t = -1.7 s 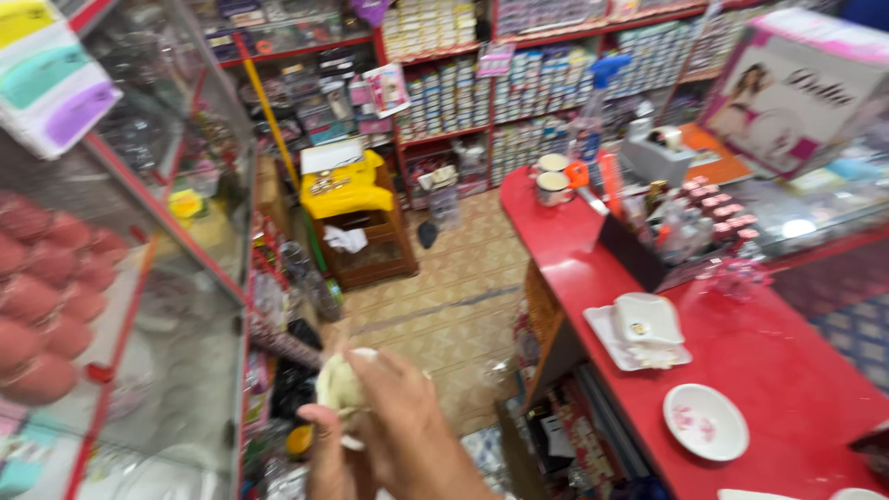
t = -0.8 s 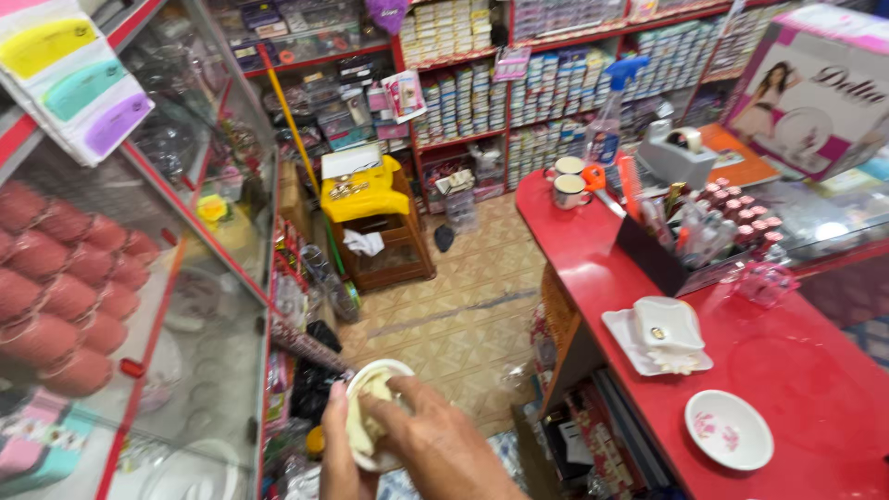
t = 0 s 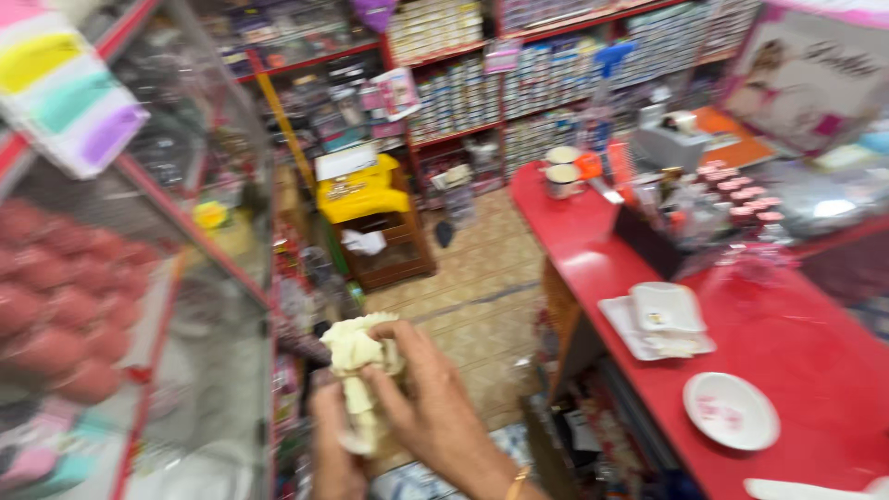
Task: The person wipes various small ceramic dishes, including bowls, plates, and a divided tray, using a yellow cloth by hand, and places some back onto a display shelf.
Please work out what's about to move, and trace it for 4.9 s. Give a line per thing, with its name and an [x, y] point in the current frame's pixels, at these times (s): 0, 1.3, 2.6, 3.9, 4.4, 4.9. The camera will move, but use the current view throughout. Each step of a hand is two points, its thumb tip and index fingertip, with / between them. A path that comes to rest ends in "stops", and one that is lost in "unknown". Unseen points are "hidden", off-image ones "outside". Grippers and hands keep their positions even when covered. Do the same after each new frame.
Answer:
pale yellow cloth: [358, 361] [335, 383] [352, 401] [281, 444] hidden hidden
small white bowl with pink flowers: [356, 396] [317, 385] [346, 399] [280, 498] outside outside
left hand: [331, 374]/[365, 356] [269, 378]/[316, 355] [326, 420]/[339, 404] outside outside outside
right hand: [366, 373]/[371, 340] [363, 398]/[342, 372] [340, 419]/[336, 374] [298, 432]/[316, 474] outside outside

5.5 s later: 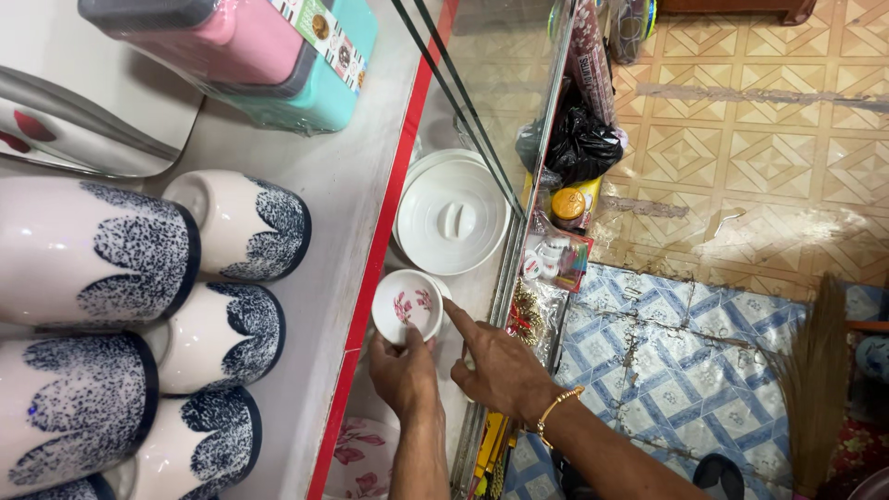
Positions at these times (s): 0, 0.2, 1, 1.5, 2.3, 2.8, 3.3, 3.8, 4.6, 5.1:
pale yellow cloth: hidden hidden [477, 388] outside hidden hidden hidden hidden hidden hidden
left hand: [412, 324]/[393, 317] [408, 332]/[388, 329] [422, 367]/[417, 356] [734, 475]/[714, 435] unknown
right hand: [457, 370]/[452, 298] [464, 364]/[460, 291] [463, 352]/[462, 348] outside unknown

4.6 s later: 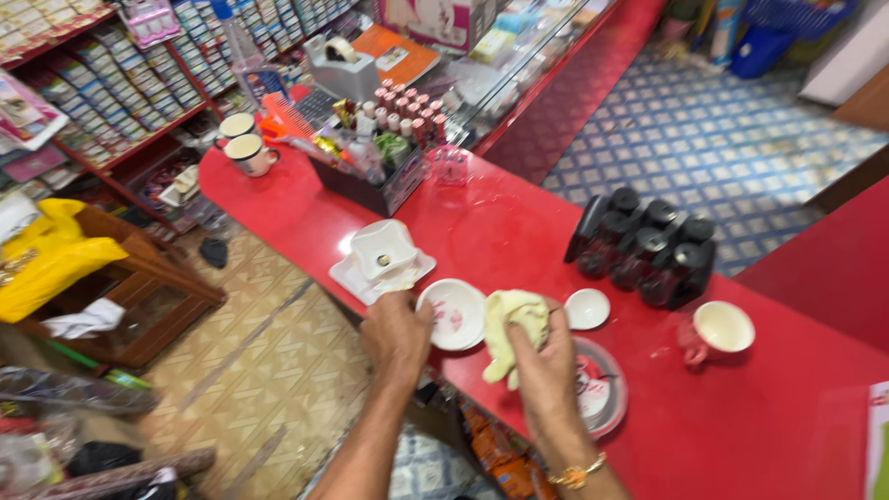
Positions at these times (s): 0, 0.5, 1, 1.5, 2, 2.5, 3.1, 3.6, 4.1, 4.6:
pale yellow cloth: [513, 328] [508, 339] [372, 468] outside outside outside outside outside outside outside
small white bowl with pink flowers: [451, 314] [437, 288] [319, 436] [285, 475] [331, 464] [296, 450] outside [282, 496] [241, 493] [255, 492]
left hand: [427, 304]/[417, 308] [413, 292]/[407, 306] [194, 476]/[279, 386] outside outside outside/[273, 495] outside outside outside outside
right hand: [510, 322]/[521, 301] [478, 331]/[501, 315] [327, 468]/[335, 441] outside outside outside outside outside outside outside

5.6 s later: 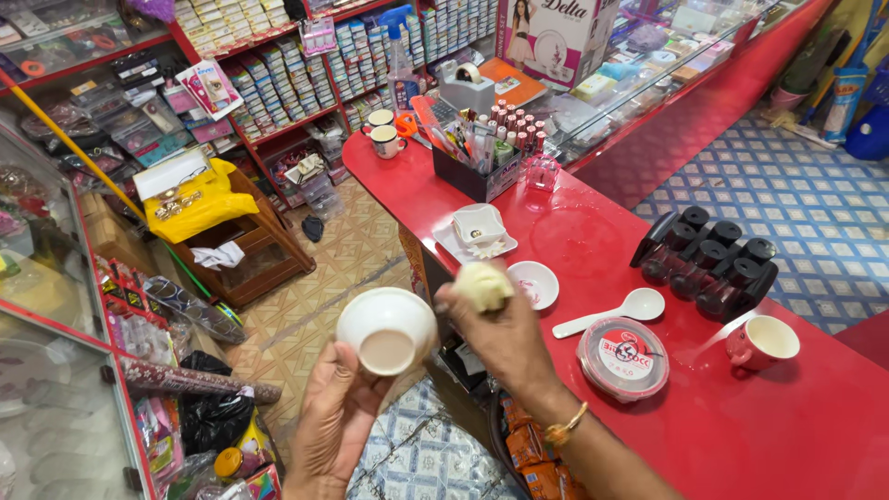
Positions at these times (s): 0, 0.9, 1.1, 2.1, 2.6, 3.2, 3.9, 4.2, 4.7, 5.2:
pale yellow cloth: [483, 286] [375, 299] [414, 274] [425, 315] [433, 298] [434, 324] [349, 360] [338, 353] [282, 375] [183, 444]
small white bowl with pink flowers: [386, 332] [401, 350] [386, 317] [410, 370] [388, 320] [394, 339] [355, 360] [351, 361] [293, 372] [219, 395]
left hand: [343, 341]/[369, 319] [379, 340]/[389, 332] [349, 327]/[364, 318] [388, 353]/[392, 337] [352, 314]/[366, 287] [360, 338]/[370, 289] [310, 356]/[359, 327] [304, 356]/[365, 336] [247, 364]/[315, 342] [174, 396]/[242, 364]
right hand: [439, 289]/[450, 282] [371, 320]/[366, 296] [397, 281]/[397, 250] [408, 335]/[384, 313] [419, 314]/[413, 286] [420, 330]/[402, 328] [375, 379]/[359, 357] [347, 380]/[346, 351] [299, 395]/[287, 363] [213, 452]/[207, 425]

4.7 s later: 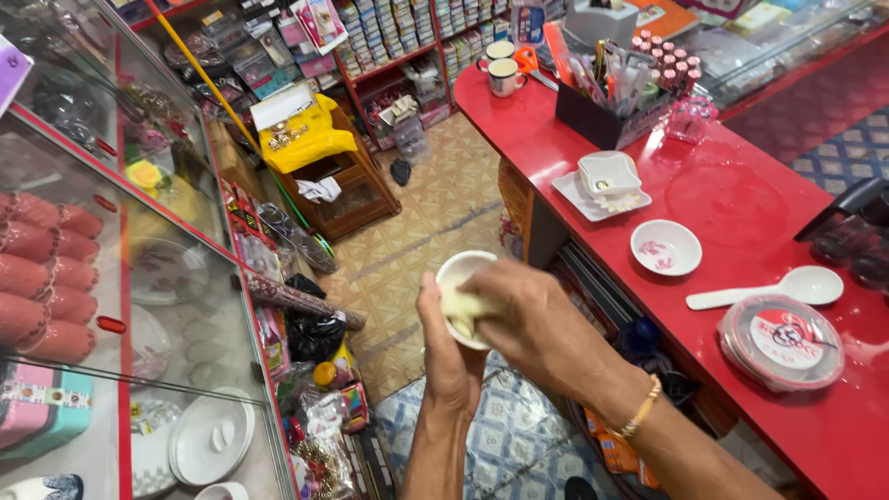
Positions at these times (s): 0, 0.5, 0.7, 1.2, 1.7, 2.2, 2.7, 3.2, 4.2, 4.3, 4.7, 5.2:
pale yellow cloth: [465, 299] [368, 350] [357, 328] [301, 362] [268, 437] hidden hidden hidden [217, 485] [219, 483] outside [290, 421]
small white bowl with pink flowers: [471, 299] [406, 309] [380, 326] [219, 426] [220, 459] [246, 470] [209, 477] [222, 487] [208, 499] stops
left hand: [420, 285]/[479, 274] [349, 306]/[403, 286] [320, 319]/[376, 298] [140, 478]/[197, 405] outside/[205, 444] [258, 491]/[254, 488] [219, 490]/[220, 499] [229, 499]/outside outside [214, 493]/[224, 480] outside [238, 466]/[263, 428]
right hand: [481, 321]/[470, 288] [396, 362]/[388, 337] [386, 334]/[360, 313] [294, 330]/[286, 360] [271, 455]/[241, 446] [264, 455]/[246, 449] [233, 464]/[200, 462] [262, 469]/[225, 462] [207, 478]/[221, 471] [194, 467]/[206, 478] [224, 459]/[220, 462] [287, 377]/[249, 411]

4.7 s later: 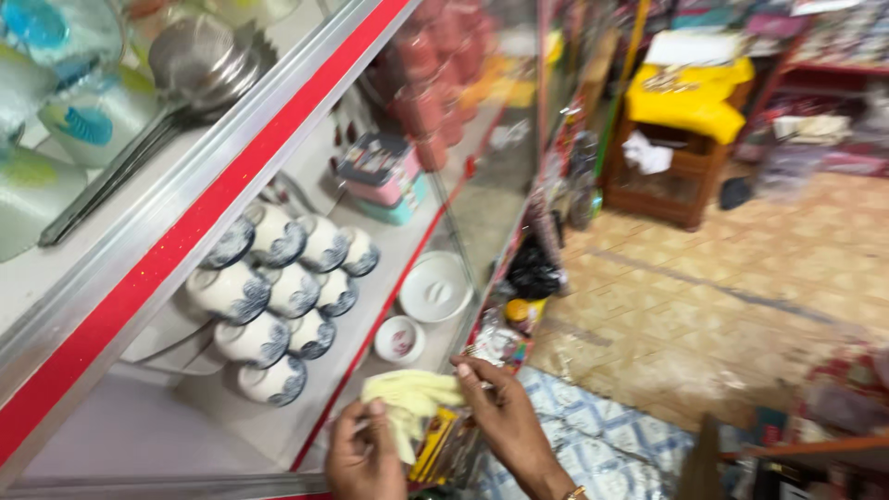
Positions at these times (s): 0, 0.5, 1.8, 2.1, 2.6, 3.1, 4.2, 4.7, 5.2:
pale yellow cloth: [410, 400] [577, 450] outside outside outside outside hidden hidden hidden
left hand: [380, 408]/[378, 401] [502, 433]/[526, 403] outside outside outside outside outside unknown
right hand: [462, 374]/[449, 365] [636, 428]/[564, 411] outside outside outside outside unknown

